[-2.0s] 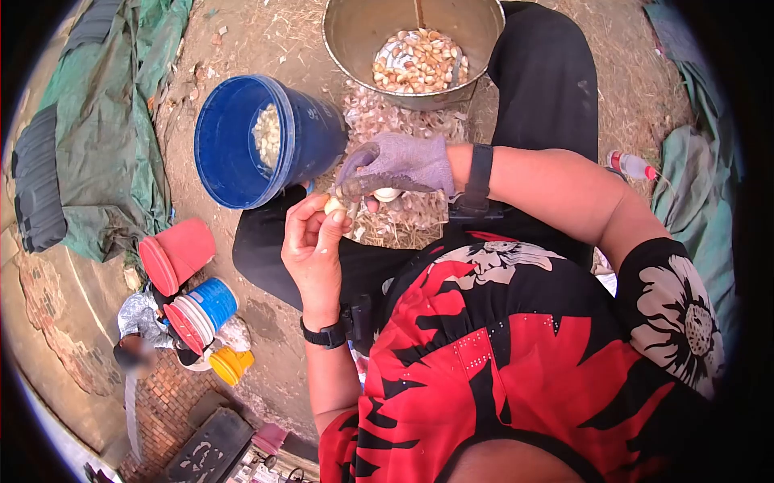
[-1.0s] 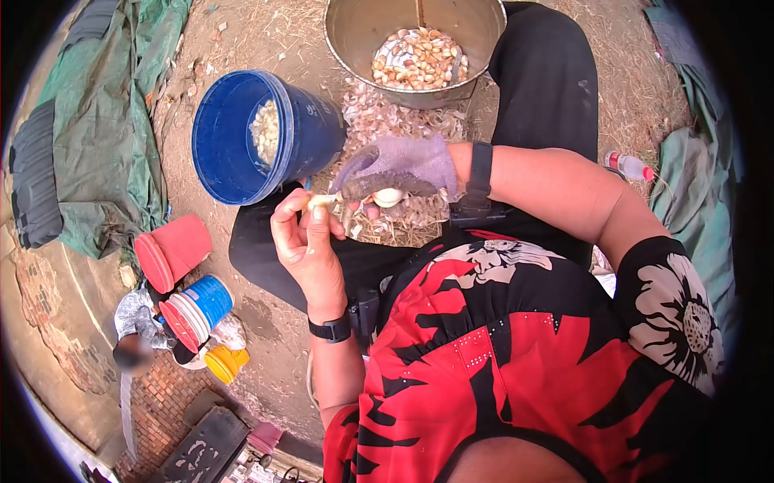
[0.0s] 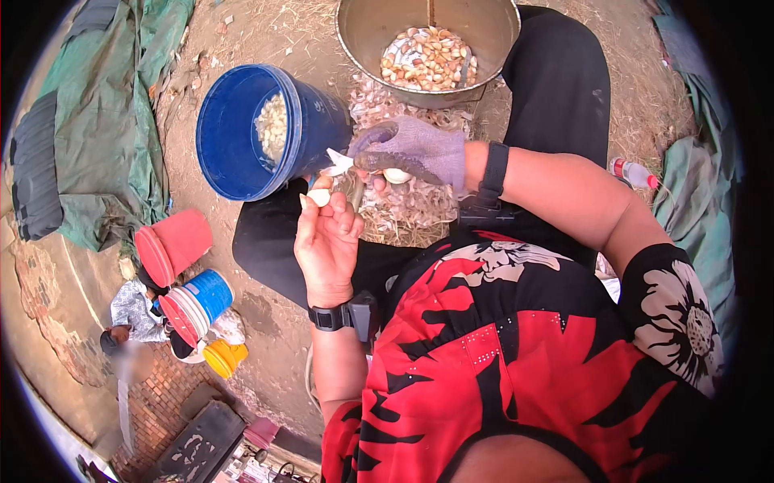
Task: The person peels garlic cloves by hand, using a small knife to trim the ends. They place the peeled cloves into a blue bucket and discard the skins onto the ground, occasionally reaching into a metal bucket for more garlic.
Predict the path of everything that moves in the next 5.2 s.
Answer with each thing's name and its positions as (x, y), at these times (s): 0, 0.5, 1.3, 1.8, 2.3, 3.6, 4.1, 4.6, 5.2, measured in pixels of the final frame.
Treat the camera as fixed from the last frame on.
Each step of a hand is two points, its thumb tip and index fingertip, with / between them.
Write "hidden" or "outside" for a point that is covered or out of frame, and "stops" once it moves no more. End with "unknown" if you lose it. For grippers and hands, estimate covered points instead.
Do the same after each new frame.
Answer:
small knife: (358, 191) (357, 191) hidden hidden (352, 201) (356, 198) (355, 203) stops
handful of garlic cloves: (394, 176) (384, 165) (390, 175) (378, 157) (390, 184) hidden hidden (400, 194) (375, 158)
garlic clove: (319, 197) (224, 138) hidden hidden hidden hidden hidden hidden hidden
garlic clove: hidden hidden (349, 176) (343, 179) (328, 181) (341, 189) (353, 187) (326, 196) (341, 175)
left hand: (302, 199)/(325, 186) (223, 154)/(195, 153) (342, 184)/(337, 165) (349, 188)/(338, 167) (340, 188)/(323, 172) (342, 200)/(333, 186) (355, 193)/(354, 178) (323, 204)/(313, 185) (334, 182)/(344, 168)
right hand: (361, 162)/(353, 169) (364, 132)/(359, 161) (361, 143)/(352, 162) (360, 177)/(359, 171) (362, 170)/(353, 180) (357, 172)/(349, 179) (362, 174)/(360, 179) (361, 182)/(350, 191) (356, 168)/(348, 170)

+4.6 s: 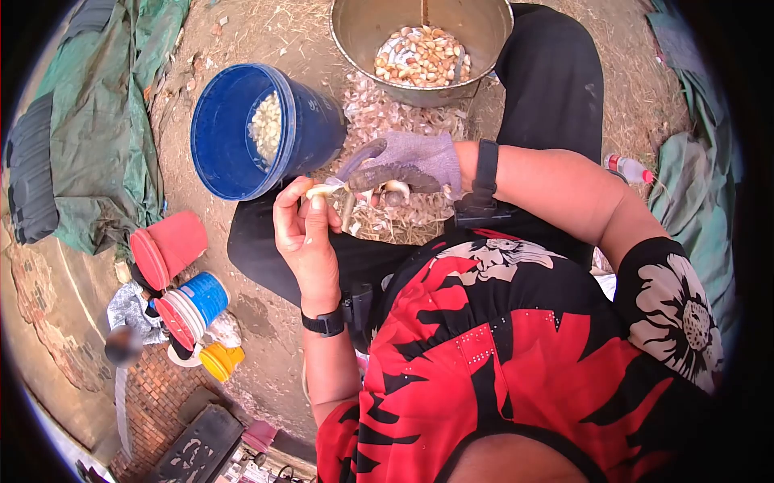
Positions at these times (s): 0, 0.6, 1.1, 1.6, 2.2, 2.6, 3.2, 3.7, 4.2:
handful of garlic cloves: (394, 188) (370, 153) (375, 179) (386, 172) hidden hidden hidden hidden hidden
garlic clove: (321, 191) (335, 170) (218, 163) hidden hidden hidden hidden hidden hidden
garlic clove: hidden hidden hidden (354, 170) (343, 179) (344, 185) (341, 184) (324, 186) (347, 195)
left hand: (318, 199)/(307, 181) (329, 177)/(338, 164) (219, 162)/(201, 155) (363, 177)/(358, 164) (345, 192)/(339, 168) (340, 194)/(337, 174) (347, 191)/(340, 174) (323, 192)/(325, 176) (348, 200)/(345, 178)
right hand: (356, 176)/(345, 186) (350, 163)/(343, 165) (352, 157)/(338, 182) (353, 146)/(353, 168) (354, 170)/(352, 182) (356, 170)/(357, 183) (357, 171)/(356, 184) (354, 169)/(347, 171) (358, 186)/(354, 190)

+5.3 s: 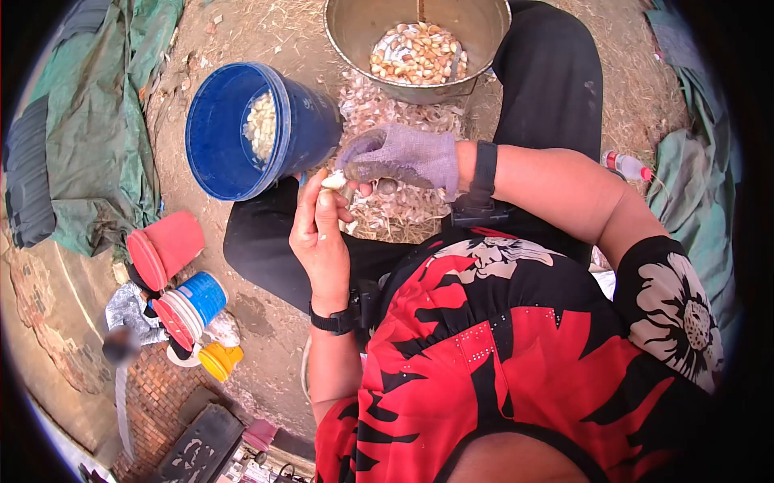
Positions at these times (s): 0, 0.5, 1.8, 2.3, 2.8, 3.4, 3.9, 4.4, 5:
garlic clove: (333, 181) (234, 168) hidden hidden hidden hidden hidden hidden hidden
left hand: (329, 193)/(326, 175) (231, 167)/(221, 154) (333, 197)/(329, 180) (336, 195)/(330, 177) (346, 194)/(329, 176) (346, 203)/(334, 183) (346, 208)/(336, 186) (330, 202)/(317, 183) (325, 191)/(322, 168)
right hand: (349, 171)/(337, 178) (351, 147)/(339, 176) (352, 177)/(344, 182) (349, 170)/(343, 179) (349, 175)/(346, 189) (350, 179)/(339, 181) (350, 186)/(344, 191) (355, 184)/(342, 198) (348, 181)/(334, 183)

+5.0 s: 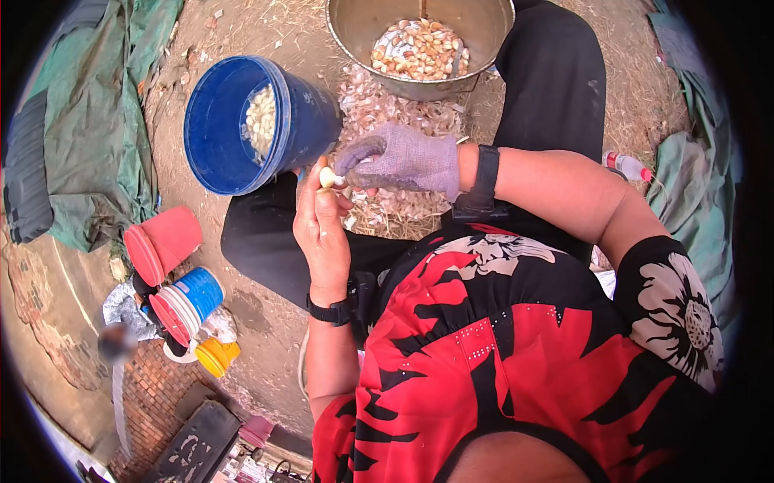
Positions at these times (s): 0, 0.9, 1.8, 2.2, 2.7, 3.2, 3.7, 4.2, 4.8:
small knife: (348, 193) (349, 184) (343, 177) (344, 179) (345, 181) (346, 183) (347, 185) hidden hidden
handful of garlic cloves: hidden hidden (370, 160) (374, 157) (379, 155) (387, 165) hidden hidden hidden
garlic clove: (328, 178) (308, 189) (326, 184) (333, 185) (229, 156) hidden hidden hidden hidden
garlic clove: hidden hidden hidden hidden hidden (365, 164) (330, 185) (346, 186) (327, 183)
left hand: (326, 186)/(322, 162) (292, 189)/(306, 179) (324, 184)/(326, 175) (317, 183)/(331, 174) (220, 170)/(224, 146) (372, 171)/(363, 150) (318, 183)/(321, 183) (332, 177)/(335, 183) (331, 185)/(333, 171)
right hand: (349, 175)/(335, 177) (350, 166)/(351, 173) (351, 183)/(347, 175) (349, 162)/(349, 173) (359, 125)/(354, 146) (358, 143)/(351, 157) (350, 172)/(345, 171) (356, 183)/(350, 171) (347, 172)/(340, 183)

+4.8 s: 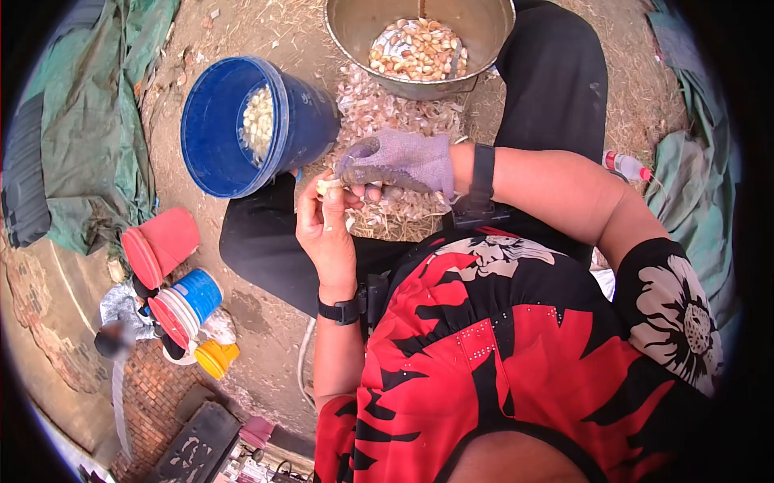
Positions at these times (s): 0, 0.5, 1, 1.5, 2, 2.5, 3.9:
handful of garlic cloves: hidden (365, 158) (378, 187) (372, 169) (366, 150) (363, 167) (377, 169)
garlic clove: (327, 186) (335, 185) (343, 194) (322, 193) (338, 182) (337, 186) hidden
left hand: (331, 187)/(332, 173) (336, 190)/(331, 174) (346, 203)/(337, 181) (321, 201)/(309, 191) (342, 188)/(331, 177) (330, 188)/(336, 179) (367, 176)/(348, 144)
right hand: (347, 175)/(340, 185) (345, 180)/(338, 179) (349, 173)/(347, 189) (350, 156)/(343, 170) (350, 165)/(346, 171) (345, 184)/(344, 188) (357, 138)/(352, 168)

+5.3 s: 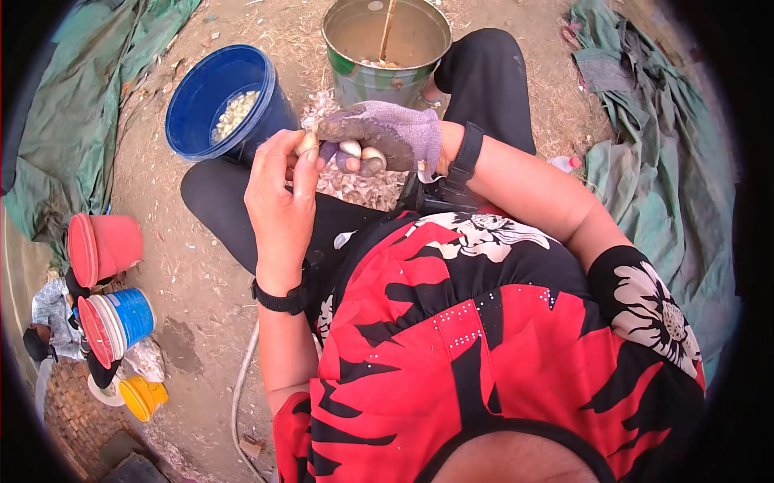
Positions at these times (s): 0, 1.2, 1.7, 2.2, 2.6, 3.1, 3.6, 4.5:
garlic clove: (307, 145) (313, 145) (323, 139) (327, 141) (320, 144) (319, 136) (328, 146) (337, 160)
left hand: (307, 154)/(299, 134) (316, 157)/(310, 142) (321, 152)/(317, 137) (330, 151)/(327, 133) (330, 151)/(319, 137) (324, 147)/(310, 134) (329, 156)/(325, 143) (340, 168)/(334, 146)
right hand: (327, 127)/(314, 151) (329, 135)/(323, 148) (338, 127)/(327, 145) (337, 135)/(331, 144) (337, 133)/(329, 144) (339, 127)/(326, 135) (344, 133)/(334, 147) (348, 142)/(344, 158)

